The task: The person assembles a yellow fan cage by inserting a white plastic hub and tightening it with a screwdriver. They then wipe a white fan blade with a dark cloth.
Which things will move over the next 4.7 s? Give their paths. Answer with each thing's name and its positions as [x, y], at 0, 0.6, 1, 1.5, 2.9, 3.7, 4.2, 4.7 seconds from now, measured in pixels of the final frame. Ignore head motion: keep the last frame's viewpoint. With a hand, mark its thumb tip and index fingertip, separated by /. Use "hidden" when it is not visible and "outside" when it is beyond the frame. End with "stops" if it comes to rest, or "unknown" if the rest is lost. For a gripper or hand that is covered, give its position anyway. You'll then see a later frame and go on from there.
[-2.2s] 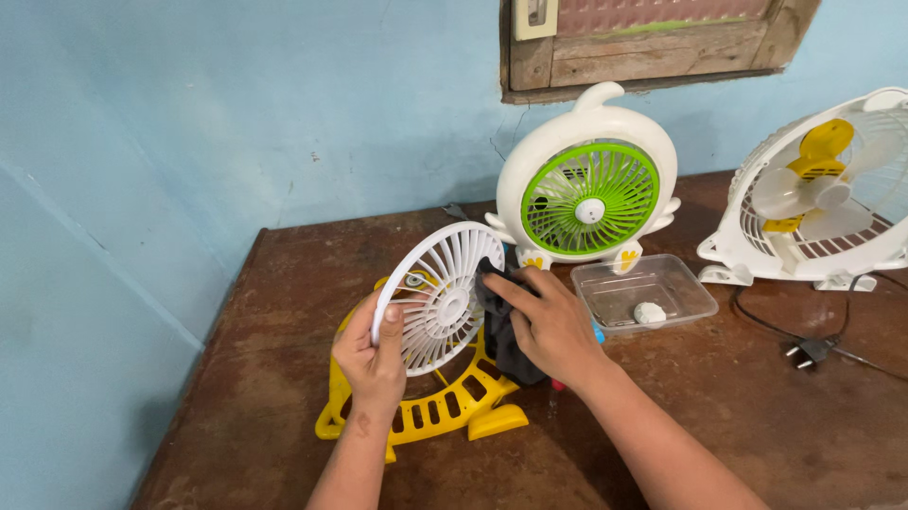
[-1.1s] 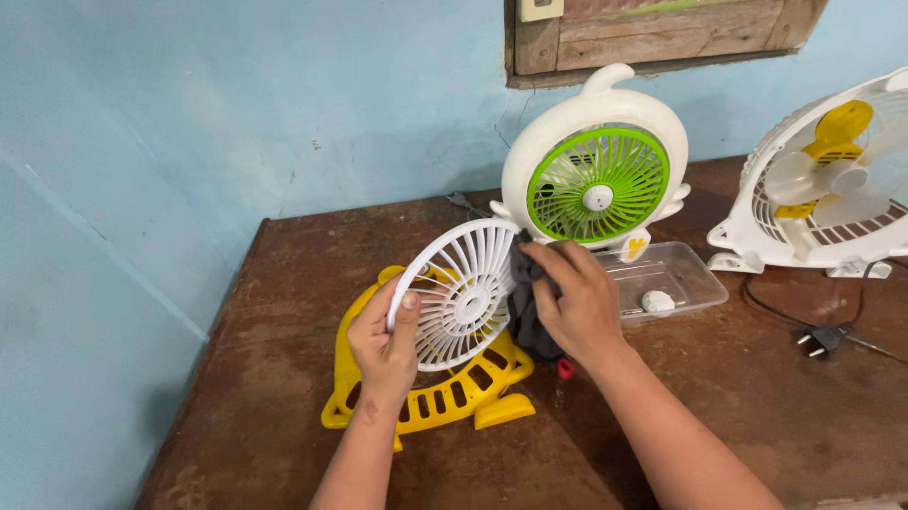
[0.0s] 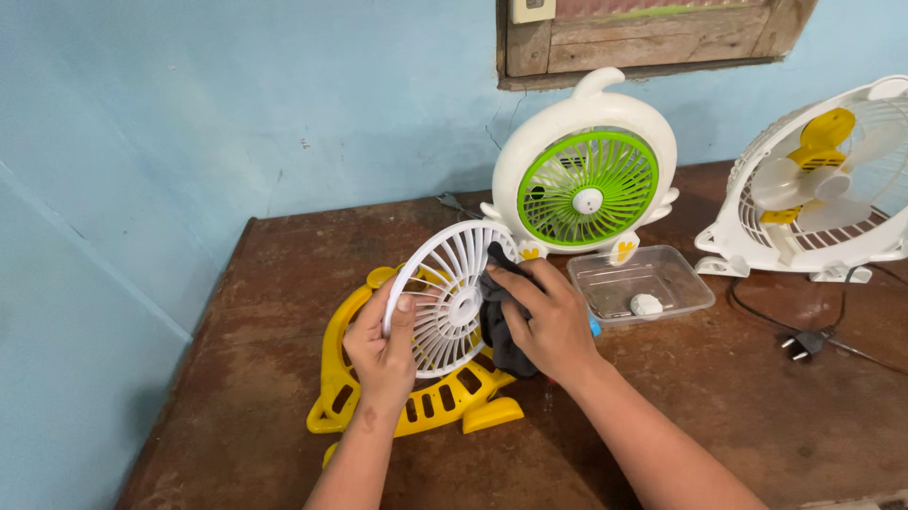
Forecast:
round white fan grille: [451, 299] [456, 300] [451, 304] [440, 308] [463, 265] [455, 266] [466, 283] [460, 275]
dark grey cloth: [499, 315] [506, 307] [512, 289] [513, 279] [532, 288] [531, 295] [532, 297] [535, 288]
left hand: [407, 301]/[408, 276] [430, 309]/[429, 281] [426, 305]/[423, 277] [416, 301]/[418, 276] [457, 312]/[455, 290] [447, 310]/[443, 288] [456, 320]/[454, 298] [450, 313]/[444, 290]
right hand: [508, 300]/[493, 271] [517, 296]/[503, 267] [530, 285]/[522, 252] [534, 290]/[495, 259] [530, 269]/[547, 238] [536, 273]/[542, 248] [539, 280]/[533, 249] [537, 277]/[545, 250]

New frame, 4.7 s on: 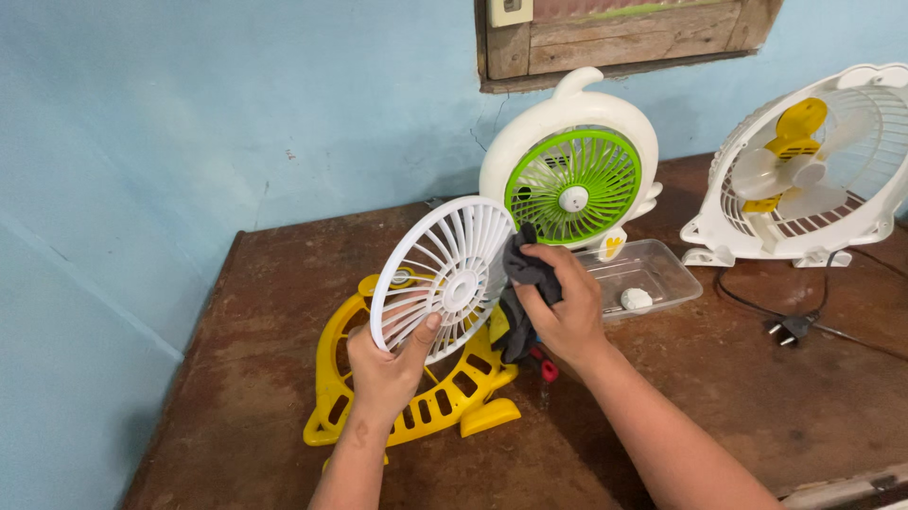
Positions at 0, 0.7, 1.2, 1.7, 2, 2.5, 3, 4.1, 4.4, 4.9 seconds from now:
round white fan grille: [445, 280] [444, 288] [449, 290] [446, 291] [439, 288] [448, 301] [419, 296] [442, 269] stops
dark grey cloth: [521, 290] [512, 316] [516, 297] [509, 311] [510, 310] [514, 311] [522, 297] [499, 318] [510, 321] [513, 304]
left hand: [436, 319]/[430, 295] [434, 319]/[424, 294] [439, 322]/[426, 296] [435, 322]/[424, 296] [427, 318]/[415, 292] [435, 323]/[425, 300] [388, 307]/[383, 288] [428, 318]/[421, 296] [431, 320]/[426, 299] [426, 317]/[417, 295]
right hand: [522, 280]/[529, 252] [517, 293]/[500, 268] [533, 277]/[518, 251] [520, 284]/[506, 258] [519, 289]/[506, 266] [523, 285]/[509, 261] [529, 266]/[528, 241] [499, 302]/[496, 274] [515, 288]/[509, 264] [522, 276]/[521, 253]

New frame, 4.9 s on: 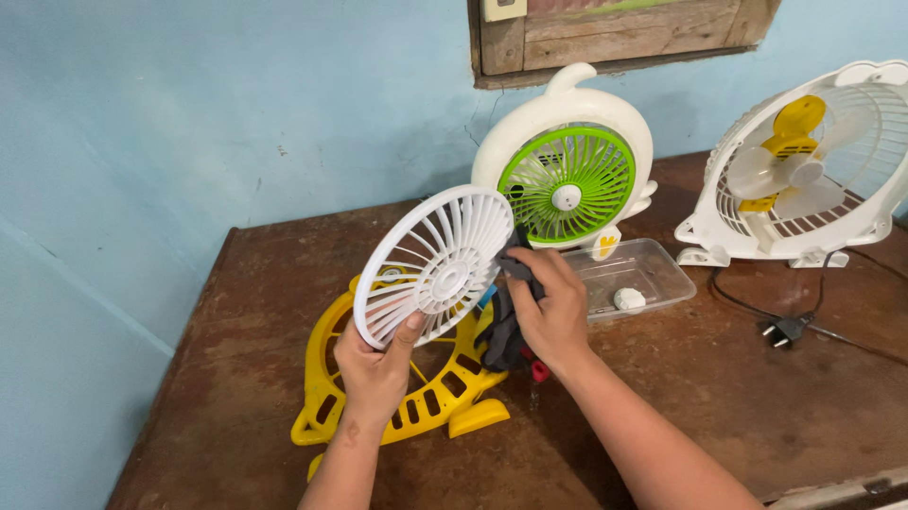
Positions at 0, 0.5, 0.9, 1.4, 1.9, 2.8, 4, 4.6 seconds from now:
round white fan grille: [436, 269] [437, 274] [432, 273] [431, 268] [437, 277] [440, 277] [438, 284] [443, 287]
right hand: [515, 275]/[514, 252] [505, 285]/[502, 262] [500, 296]/[492, 266] [501, 295]/[495, 266] [509, 283]/[502, 256] [513, 279]/[504, 252] [508, 278]/[506, 253] [506, 284]/[504, 260]

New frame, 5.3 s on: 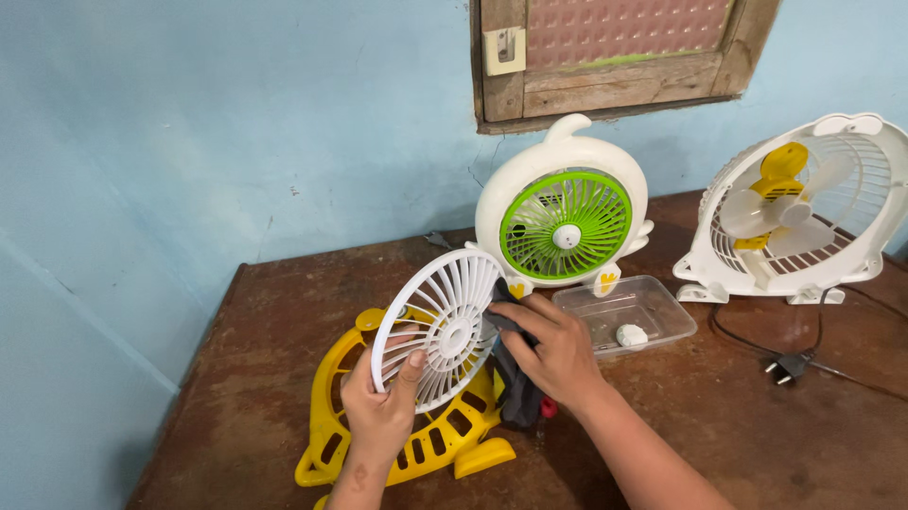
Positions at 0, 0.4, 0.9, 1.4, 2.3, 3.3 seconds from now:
round white fan grille: [441, 330] [445, 330] [442, 335] [428, 335] [421, 307] [438, 312]
dark grey cloth: [511, 361] [532, 328] [516, 363] [504, 372] [496, 369] [508, 349]
left hand: [418, 353]/[411, 335] [420, 353]/[412, 336] [422, 356]/[413, 337] [422, 352]/[375, 317] [421, 355]/[395, 315] [430, 355]/[428, 335]
right hand: [506, 331]/[496, 306] [539, 298]/[536, 271] [516, 327]/[499, 304] [490, 343]/[482, 320] [490, 326]/[490, 303] [505, 324]/[497, 295]

